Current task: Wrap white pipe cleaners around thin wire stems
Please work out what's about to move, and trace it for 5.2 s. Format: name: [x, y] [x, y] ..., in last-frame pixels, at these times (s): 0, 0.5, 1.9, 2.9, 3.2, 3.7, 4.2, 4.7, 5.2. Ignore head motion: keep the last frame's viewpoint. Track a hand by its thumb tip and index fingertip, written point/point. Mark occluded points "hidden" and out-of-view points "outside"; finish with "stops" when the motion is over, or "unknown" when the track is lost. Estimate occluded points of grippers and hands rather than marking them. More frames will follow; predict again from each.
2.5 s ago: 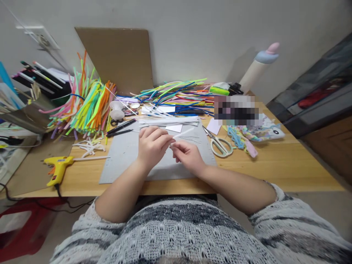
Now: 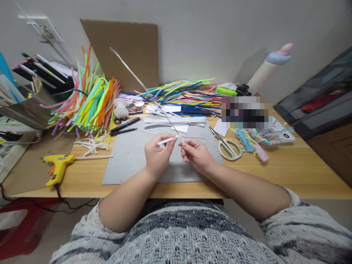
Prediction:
thin wire stems: [157, 105] [149, 108] [153, 108] [137, 115] [130, 123] [143, 101] [150, 95] [152, 92] [148, 97]
white pipe cleaner: [168, 140] [179, 144] [167, 134] [175, 146] [170, 144] [167, 140] [169, 142] [177, 139] [174, 141]
left hand: [176, 139]/[175, 139] [162, 135]/[162, 131] [178, 138]/[173, 137] [178, 145]/[175, 144] [172, 147]/[172, 150] [176, 140]/[172, 140] [180, 141]/[174, 139] [177, 137]/[174, 137] [180, 137]/[175, 143]
right hand: [182, 144]/[180, 147] [180, 148]/[178, 151] [182, 146]/[179, 148] [181, 155]/[178, 158] [185, 161]/[181, 165] [183, 151]/[181, 154] [183, 150]/[183, 153] [181, 146]/[177, 149] [180, 146]/[178, 151]

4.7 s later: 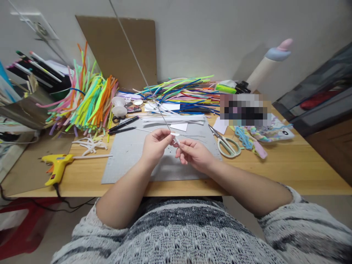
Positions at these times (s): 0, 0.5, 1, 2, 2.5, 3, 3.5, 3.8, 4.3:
thin wire stems: [150, 89] [145, 95] [146, 97] [146, 97] [157, 93] [164, 93] [172, 89] [174, 93] [224, 98]
left hand: [175, 135]/[173, 135] [178, 135]/[173, 141] [181, 140]/[175, 147] [181, 137]/[178, 142] [184, 141]/[177, 146] [179, 137]/[178, 135] [177, 135]/[177, 136] [171, 132]/[171, 134] [179, 140]/[180, 142]
right hand: [179, 144]/[175, 148] [178, 144]/[176, 149] [180, 145]/[179, 153] [179, 144]/[178, 151] [181, 145]/[180, 152] [180, 142]/[179, 148] [176, 143]/[174, 148] [188, 130]/[180, 136] [182, 143]/[182, 139]

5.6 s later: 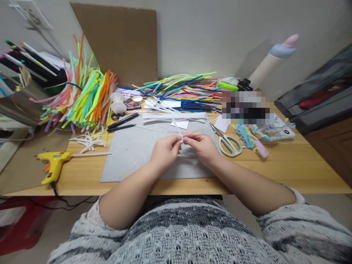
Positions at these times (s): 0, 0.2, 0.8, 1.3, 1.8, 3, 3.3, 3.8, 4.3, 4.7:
thin wire stems: [215, 117] [225, 107] [226, 96] [226, 103] [223, 110] [221, 107] [212, 123] [223, 95] [223, 110] [222, 109]
white pipe cleaner: [181, 136] [180, 137] [182, 139] [182, 136] [179, 134] [179, 138] [186, 149] [181, 140] [179, 137] [181, 141]

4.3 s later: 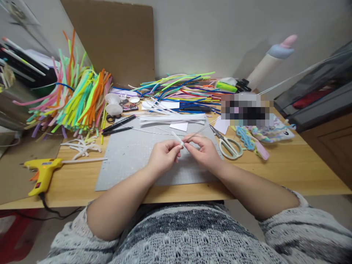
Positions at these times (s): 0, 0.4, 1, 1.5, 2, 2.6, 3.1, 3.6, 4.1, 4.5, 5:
thin wire stems: [225, 113] [225, 112] [226, 102] [225, 110] [223, 111] [217, 129] [227, 97] [225, 107] [226, 106] [230, 120] [230, 121]
white pipe cleaner: [179, 141] [182, 145] [183, 144] [182, 142] [181, 142] [188, 152] [183, 145] stops

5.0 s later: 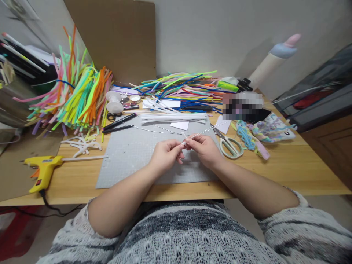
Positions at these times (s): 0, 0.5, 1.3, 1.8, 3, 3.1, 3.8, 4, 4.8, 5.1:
thin wire stems: [231, 120] [231, 125] [231, 119] [232, 113] [232, 113] [232, 115] [234, 134] [235, 138] [231, 147] [234, 151]
white pipe cleaner: [184, 142] [183, 142] [185, 142] [184, 141] [183, 141] [183, 141] [184, 143] [184, 141] [173, 141] [171, 144]
left hand: [185, 145]/[186, 150] [188, 145]/[185, 151] [184, 145]/[185, 151] [183, 143]/[185, 149] [183, 144]/[183, 149] [181, 144]/[183, 149] [183, 143]/[182, 150] [186, 142]/[183, 144] [186, 144]/[185, 139] [184, 145]/[184, 139]
right hand: [185, 140]/[185, 145] [185, 143]/[184, 148] [190, 136]/[187, 142] [188, 141]/[187, 139] [186, 140]/[186, 141] [185, 141]/[186, 142] [188, 141]/[188, 141] [189, 140]/[192, 140] [186, 140]/[189, 142] [186, 141]/[190, 145]

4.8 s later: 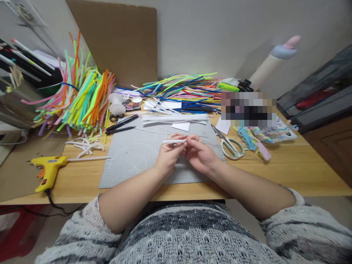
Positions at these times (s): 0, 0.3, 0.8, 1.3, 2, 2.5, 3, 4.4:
thin wire stems: [231, 147] [234, 151] [189, 139] [113, 119] [149, 177] [144, 181] stops
white pipe cleaner: [174, 142] [172, 145] [150, 109] outside [164, 132] [172, 138] [177, 141] [178, 143]
white pipe cleaner: hidden hidden hidden hidden [173, 117] [172, 110] [209, 132] [206, 132]
right hand: [187, 140]/[190, 142] [187, 141]/[190, 146] [185, 219]/[179, 213] [188, 139]/[186, 141] [169, 117]/[167, 119] [181, 116]/[175, 118] [185, 145]/[175, 146] [177, 146]/[175, 145]

